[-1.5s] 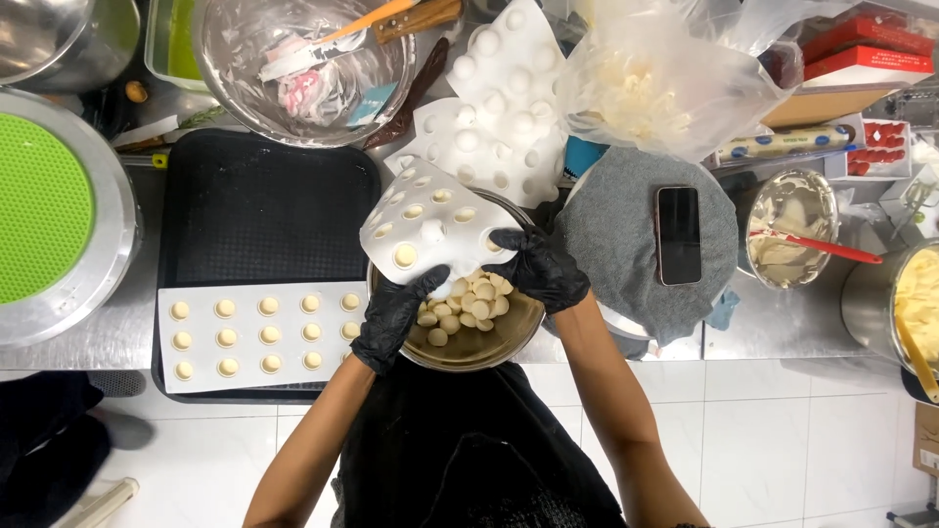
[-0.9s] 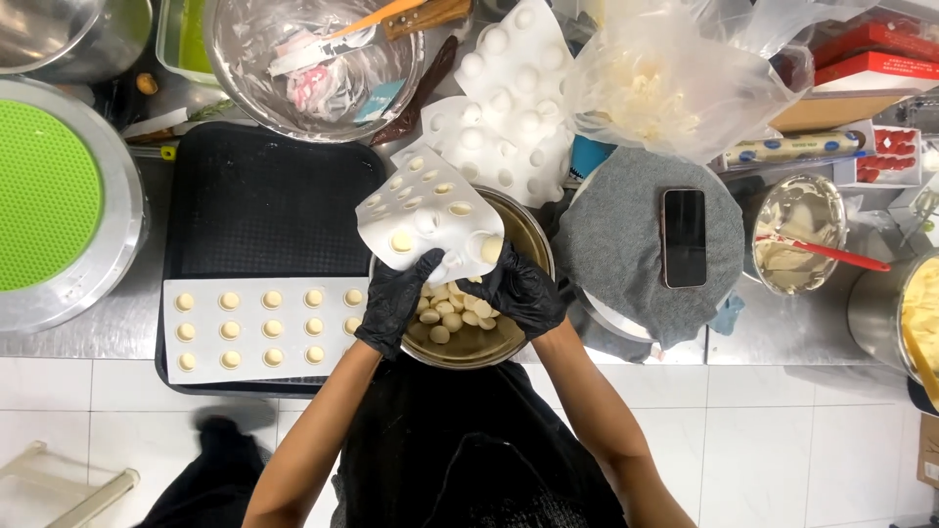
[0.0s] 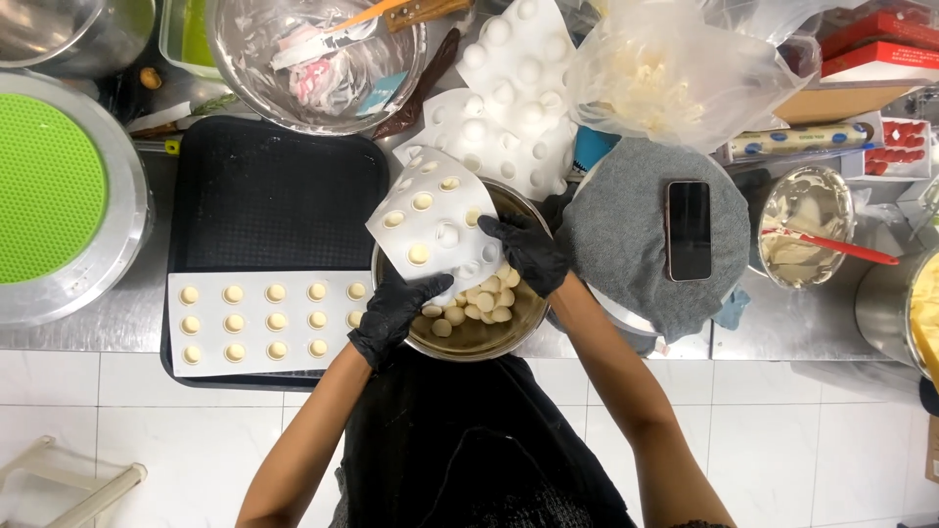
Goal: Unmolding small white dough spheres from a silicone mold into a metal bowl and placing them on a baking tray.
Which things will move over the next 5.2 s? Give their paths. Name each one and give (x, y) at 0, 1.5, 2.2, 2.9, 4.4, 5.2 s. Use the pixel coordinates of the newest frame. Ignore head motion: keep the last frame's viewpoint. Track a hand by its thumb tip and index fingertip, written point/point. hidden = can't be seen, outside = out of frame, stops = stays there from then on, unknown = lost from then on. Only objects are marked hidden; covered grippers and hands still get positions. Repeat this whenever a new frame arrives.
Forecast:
white silicone sphere mold: (434, 224) (439, 267) (425, 258) (465, 294) (466, 282) (480, 225)
left hand: (448, 283)/(433, 260) (434, 210)/(455, 206) (412, 195)/(439, 197) (496, 308)/(492, 209) (414, 251)/(421, 262) (447, 287)/(447, 258)
right hand: (483, 227)/(477, 205) (439, 249)/(452, 199) (500, 248)/(509, 231) (473, 289)/(473, 276) (504, 275)/(506, 255) (487, 234)/(499, 192)

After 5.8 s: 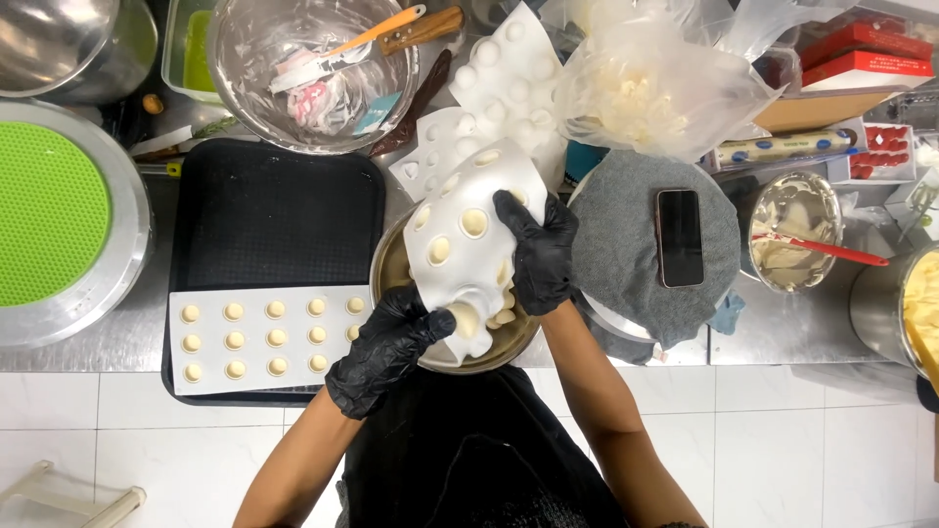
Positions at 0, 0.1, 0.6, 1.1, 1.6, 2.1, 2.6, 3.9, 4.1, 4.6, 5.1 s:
white silicone sphere mold: (469, 242) (472, 240) (442, 239) (439, 249) (432, 258) (449, 270) (427, 269) (465, 350) (462, 349) (437, 274) (429, 240)
left hand: (455, 318)/(469, 305) (464, 316)/(473, 307) (430, 256)/(435, 295) (445, 276)/(426, 235) (437, 286)/(438, 247) (451, 311)/(457, 259) (442, 274)/(439, 255) (498, 354)/(496, 306) (496, 346)/(500, 307) (434, 242)/(445, 256) (387, 218)/(394, 257)
right hand: (501, 204)/(507, 191) (512, 202)/(515, 188) (461, 305)/(452, 280) (475, 255)/(472, 207) (465, 263)/(466, 222) (478, 254)/(472, 205) (445, 302)/(441, 260) (462, 259)/(463, 255) (465, 242)/(457, 238) (441, 277)/(442, 228) (487, 297)/(477, 273)

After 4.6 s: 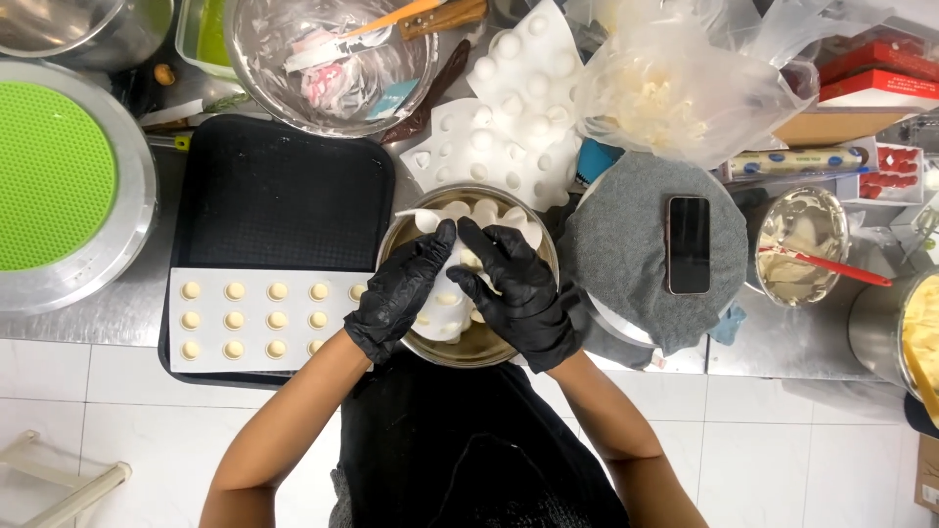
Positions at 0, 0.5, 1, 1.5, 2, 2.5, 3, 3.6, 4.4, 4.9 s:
white silicone sphere mold: (452, 271) (444, 237) (474, 264) (494, 269) (493, 266) (485, 236) (471, 232) (464, 245) (442, 225) (447, 227)
left hand: (450, 239)/(458, 254) (404, 212)/(407, 252) (418, 239)/(447, 237) (478, 297)/(495, 286) (470, 313)/(478, 283) (474, 292)/(471, 254) (465, 274)/(468, 234) (479, 285)/(483, 266) (456, 253)/(453, 219) (436, 205)/(433, 191)
right hand: (457, 275)/(463, 225) (502, 298)/(494, 273) (503, 240)/(494, 221) (512, 253)/(525, 224) (522, 233)/(532, 213) (515, 201)/(517, 185) (497, 205)/(502, 190) (491, 222)/(496, 205) (494, 213)/(492, 197) (490, 265)/(478, 221)

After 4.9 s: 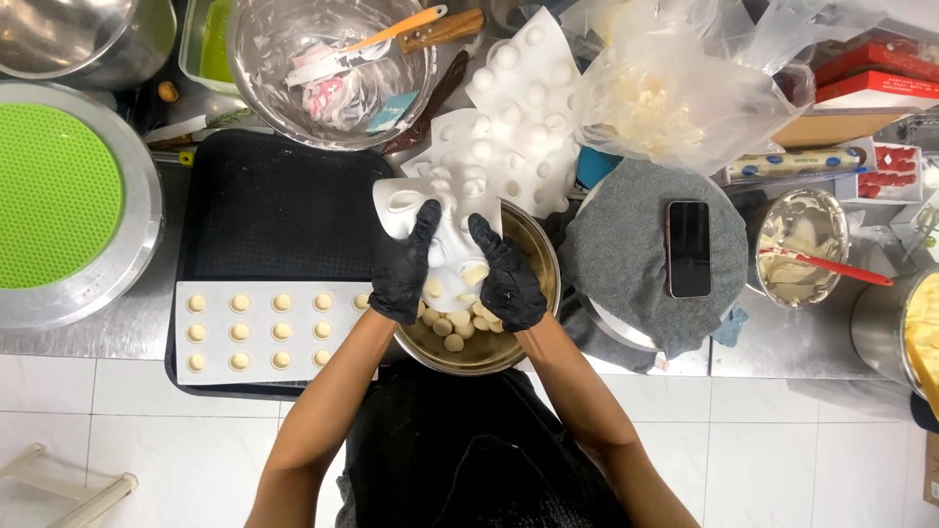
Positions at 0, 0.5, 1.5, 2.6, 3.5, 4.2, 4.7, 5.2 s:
white silicone sphere mold: (445, 232) (448, 236) (433, 226) (430, 216) (421, 213) (427, 208) (426, 208) (447, 201)
left hand: (433, 210)/(430, 196) (457, 209)/(433, 200) (417, 193)/(410, 180) (401, 180)/(403, 170) (409, 181)/(403, 170) (425, 182)/(417, 171) (421, 177)/(415, 168) (459, 233)/(452, 206)
right hand: (489, 268)/(475, 225) (499, 215)/(476, 209) (489, 226)/(484, 211) (481, 266)/(473, 230) (500, 239)/(468, 225) (494, 254)/(461, 243) (485, 272)/(473, 233) (500, 223)/(500, 190)

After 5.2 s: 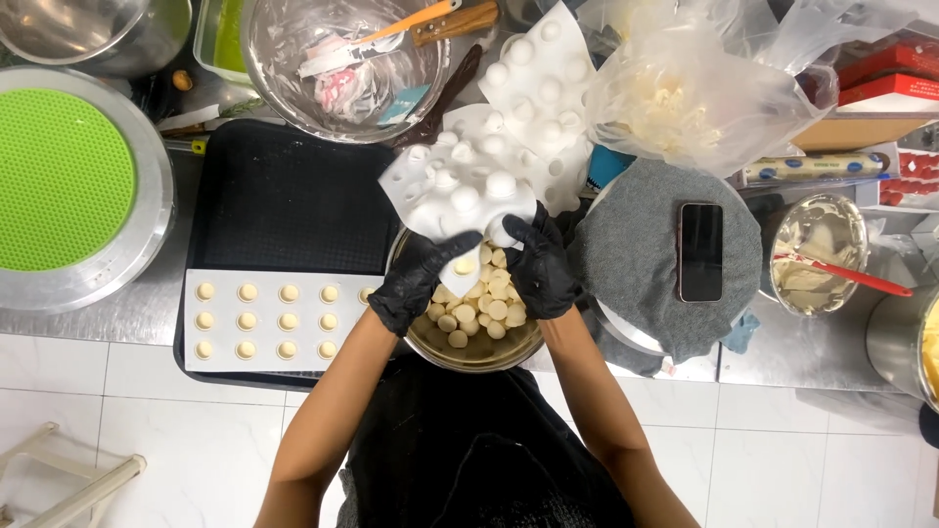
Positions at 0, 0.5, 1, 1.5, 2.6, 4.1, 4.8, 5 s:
white silicone sphere mold: (458, 198) (451, 218) (454, 233) (442, 232) (460, 226) (459, 229) (444, 240) (456, 212)
left hand: (469, 231)/(463, 204) (476, 262)/(475, 236) (488, 288)/(483, 280) (475, 286)/(471, 280) (471, 284)/(475, 263) (480, 298)/(481, 272) (475, 307)/(472, 276) (455, 306)/(458, 285)
right hand: (511, 222)/(512, 188) (499, 236)/(497, 203) (508, 255)/(513, 227) (503, 207)/(503, 209) (524, 196)/(507, 185) (500, 243)/(524, 201) (495, 204)/(492, 204) (498, 191)/(502, 161)

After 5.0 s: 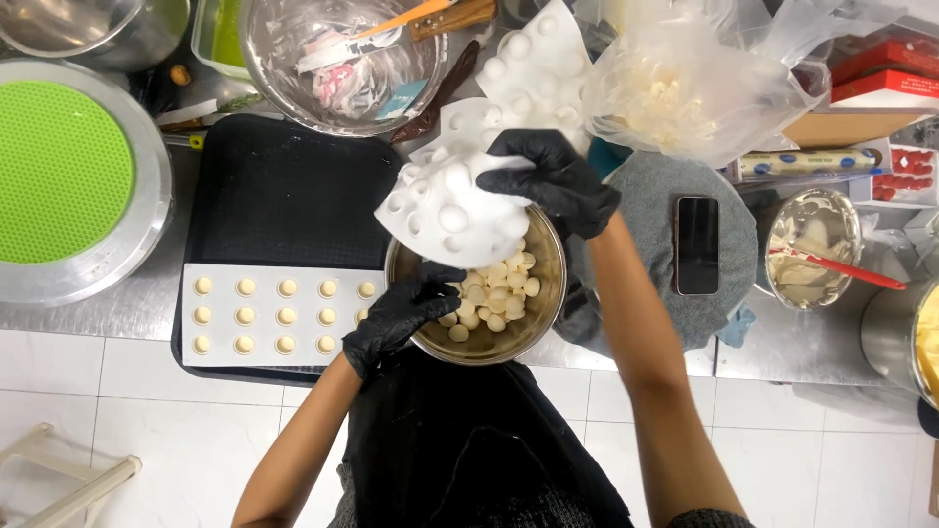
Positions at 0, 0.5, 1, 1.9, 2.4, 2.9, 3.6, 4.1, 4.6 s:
white silicone sphere mold: (455, 208) (519, 74) stops
white silicone sphere mold: (286, 315) (275, 325) (263, 325) (399, 282) (480, 281) (498, 280) (481, 269) (484, 272) (479, 263)
left hand: (454, 302)/(456, 282) (258, 329)/(210, 320) (247, 350)/(190, 370) (391, 297)/(391, 272) (513, 290)/(482, 184) (501, 298)/(511, 277) (495, 279)/(490, 246) (469, 289)/(475, 267) (462, 255)/(460, 226)
right hand: (496, 187)/(500, 157) (536, 62)/(554, 0) (472, 171)/(477, 116) (451, 269)/(422, 237) (545, 215)/(526, 220) (495, 206)/(496, 215) (503, 176)/(503, 187) (478, 189)/(477, 194) (524, 179)/(523, 188)

